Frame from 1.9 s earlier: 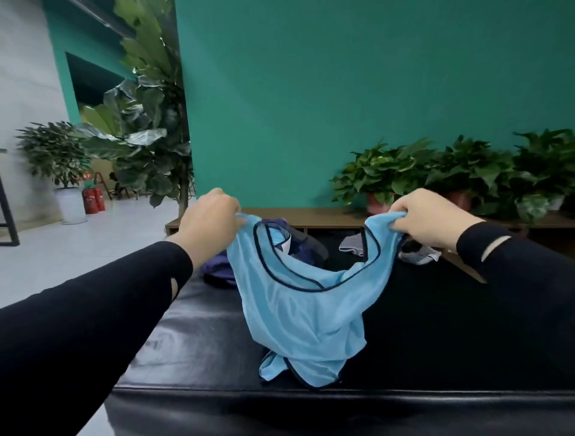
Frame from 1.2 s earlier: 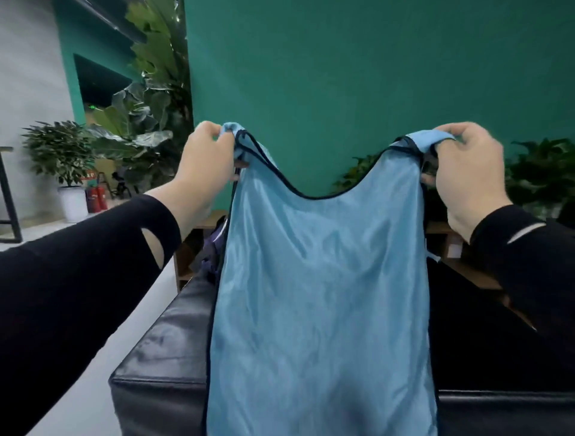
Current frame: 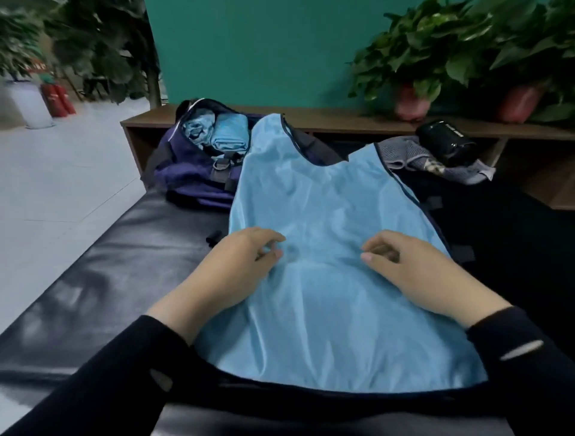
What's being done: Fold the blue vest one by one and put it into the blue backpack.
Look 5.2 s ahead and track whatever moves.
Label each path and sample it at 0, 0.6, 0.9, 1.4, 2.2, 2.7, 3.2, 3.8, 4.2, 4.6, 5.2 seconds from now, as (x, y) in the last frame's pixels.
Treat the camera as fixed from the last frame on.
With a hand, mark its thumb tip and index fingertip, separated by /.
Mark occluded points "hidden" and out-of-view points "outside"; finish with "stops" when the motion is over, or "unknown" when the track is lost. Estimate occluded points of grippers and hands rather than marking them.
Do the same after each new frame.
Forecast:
light blue vest with black trim: (331, 261) (331, 258) (329, 237) (332, 220) (334, 221) (337, 219) (330, 212) (323, 242) (326, 239) (333, 237) (329, 233)
left hand: (280, 249)/(286, 240) (226, 298)/(219, 306) (242, 209)/(229, 231) (286, 293)/(282, 264) (276, 228)/(274, 227) (255, 221)/(254, 216) (291, 253)/(288, 246) (186, 311)/(191, 316) (251, 270)/(252, 245) (257, 245)/(254, 250) (222, 199)/(227, 207)
right hand: (359, 258)/(364, 262) (382, 309)/(389, 312) (395, 209)/(400, 219) (353, 324)/(353, 281) (370, 320)/(368, 303) (370, 305)/(362, 300) (374, 272)/(369, 274) (410, 345)/(409, 337) (407, 272)/(406, 251) (408, 277)/(410, 270) (429, 233)/(420, 234)

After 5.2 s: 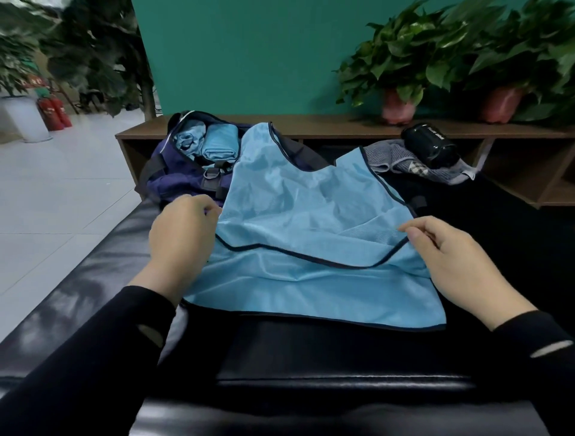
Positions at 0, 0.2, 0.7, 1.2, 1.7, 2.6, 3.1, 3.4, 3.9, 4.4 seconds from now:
light blue vest with black trim: (313, 236) (316, 234) (324, 229) (316, 235) (319, 236) (308, 235) (306, 241) (315, 171) (320, 241) (328, 295)
left hand: (211, 207)/(216, 214) (297, 235)/(295, 233) (331, 229)/(323, 232) (274, 214)/(285, 202) (232, 227)/(241, 221) (212, 274)/(198, 288) (147, 249)/(141, 249) outside (11, 14)/(17, 58) (161, 174)/(136, 176)
right hand: (405, 232)/(397, 234) (384, 263)/(383, 251) (406, 222)/(406, 232) (383, 261)/(377, 248) (412, 247)/(408, 251) (431, 266)/(421, 271) (465, 262)/(473, 266) outside outside (539, 193)/(548, 207)

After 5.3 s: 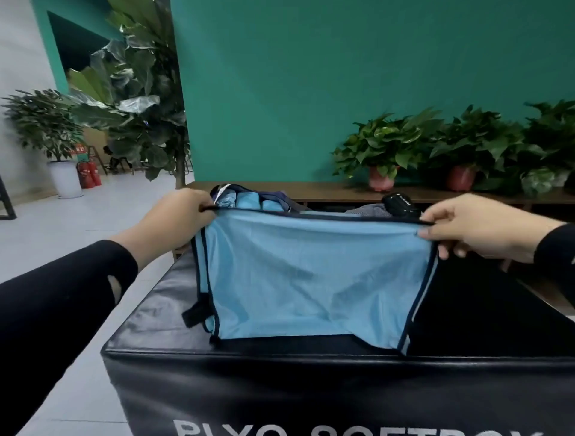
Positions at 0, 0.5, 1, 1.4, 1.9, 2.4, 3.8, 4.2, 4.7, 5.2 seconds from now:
light blue vest with black trim: (313, 280) (314, 299) (324, 100) (332, 213) (326, 270) (332, 276) (330, 281) (329, 281) (334, 264) (344, 268)
left hand: (210, 208)/(207, 212) (239, 251)/(232, 258) (229, 42)/(239, 39) (239, 226)/(245, 225) (236, 313)/(249, 299) (224, 288)/(227, 300) (290, 297)/(291, 278) (253, 317)/(262, 293) (230, 251)/(239, 252) (237, 185)/(237, 185)
right hand: (418, 235)/(421, 234) (394, 269)/(398, 270) (436, 50)/(434, 41) (440, 235)/(433, 226) (427, 331)/(409, 312) (452, 301)/(441, 310) (380, 297)/(371, 286) (408, 327)/(400, 307) (428, 252)/(422, 258) (448, 189)/(447, 194)

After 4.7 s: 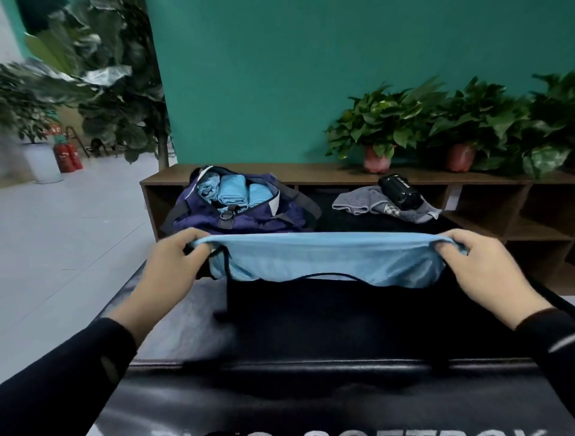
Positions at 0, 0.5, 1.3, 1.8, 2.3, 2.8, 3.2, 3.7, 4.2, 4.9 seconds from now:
light blue vest with black trim: (328, 258) (340, 266) (322, 294) (323, 295) (321, 296) (313, 285) (313, 288) (318, 291) (309, 288) (324, 288)
left hand: (206, 245)/(216, 246) (209, 166)/(209, 166) (267, 304)/(263, 304) (226, 331)/(231, 305) (221, 310)/(214, 324) (216, 257)/(213, 262) (308, 281)/(308, 275) (287, 289)/(287, 266) (249, 271)/(251, 275) (275, 286)/(289, 289)
right hand: (436, 242)/(429, 250) (467, 168)/(464, 174) (371, 289)/(371, 297) (427, 362)/(413, 330) (433, 317)/(423, 320) (382, 251)/(388, 250) (318, 282)/(316, 271) (356, 277)/(366, 258) (331, 287)/(343, 297) (342, 251)/(339, 247)

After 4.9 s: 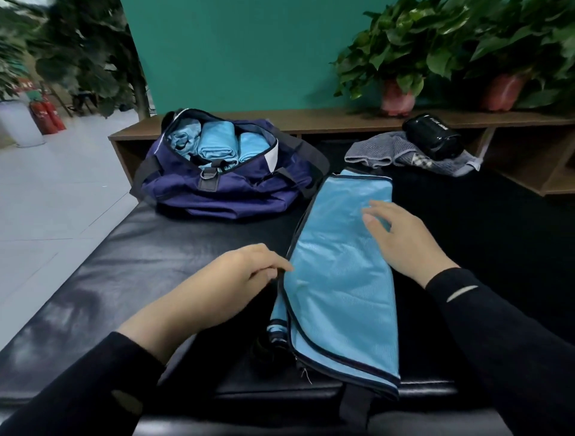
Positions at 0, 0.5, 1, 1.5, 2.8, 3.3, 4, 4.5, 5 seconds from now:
light blue vest with black trim: (341, 270) (342, 272) (347, 260) (352, 256) (349, 261) (353, 272) (344, 262) stops
left hand: (275, 271)/(294, 275) (261, 320)/(299, 300) (294, 317)/(294, 321) (291, 263)/(306, 261) (291, 266)/(293, 264) (340, 330)/(334, 292) (300, 270)/(293, 259) (304, 319)/(312, 273) (303, 313)/(308, 275)
right hand: (365, 218)/(359, 212) (413, 348)/(380, 321) (386, 344)/(366, 337) (404, 288)/(394, 277) (403, 291)/(402, 270) (385, 322)/(364, 297) (385, 288)/(405, 300) (388, 343)/(368, 276) (387, 299)/(374, 285)

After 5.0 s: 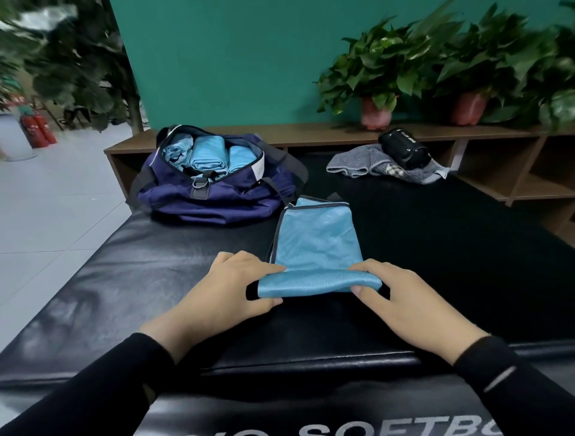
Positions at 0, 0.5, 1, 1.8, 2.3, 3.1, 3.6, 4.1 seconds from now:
light blue vest with black trim: (317, 253) (313, 266) (314, 262) (313, 279) (309, 276) (276, 250) (238, 250) (239, 205)
left hand: (282, 300)/(287, 269) (262, 261)/(258, 249) (282, 303)/(288, 263) (275, 257)/(270, 255) (280, 258)/(284, 233) (256, 236)/(266, 242) (223, 223)/(232, 223) (236, 196)/(234, 190)
right hand: (352, 286)/(342, 274) (354, 265)/(357, 241) (345, 313)/(332, 262) (344, 261)/(347, 256) (319, 264)/(317, 256) (275, 248)/(275, 237) (249, 232)/(237, 228) (246, 192)/(241, 191)

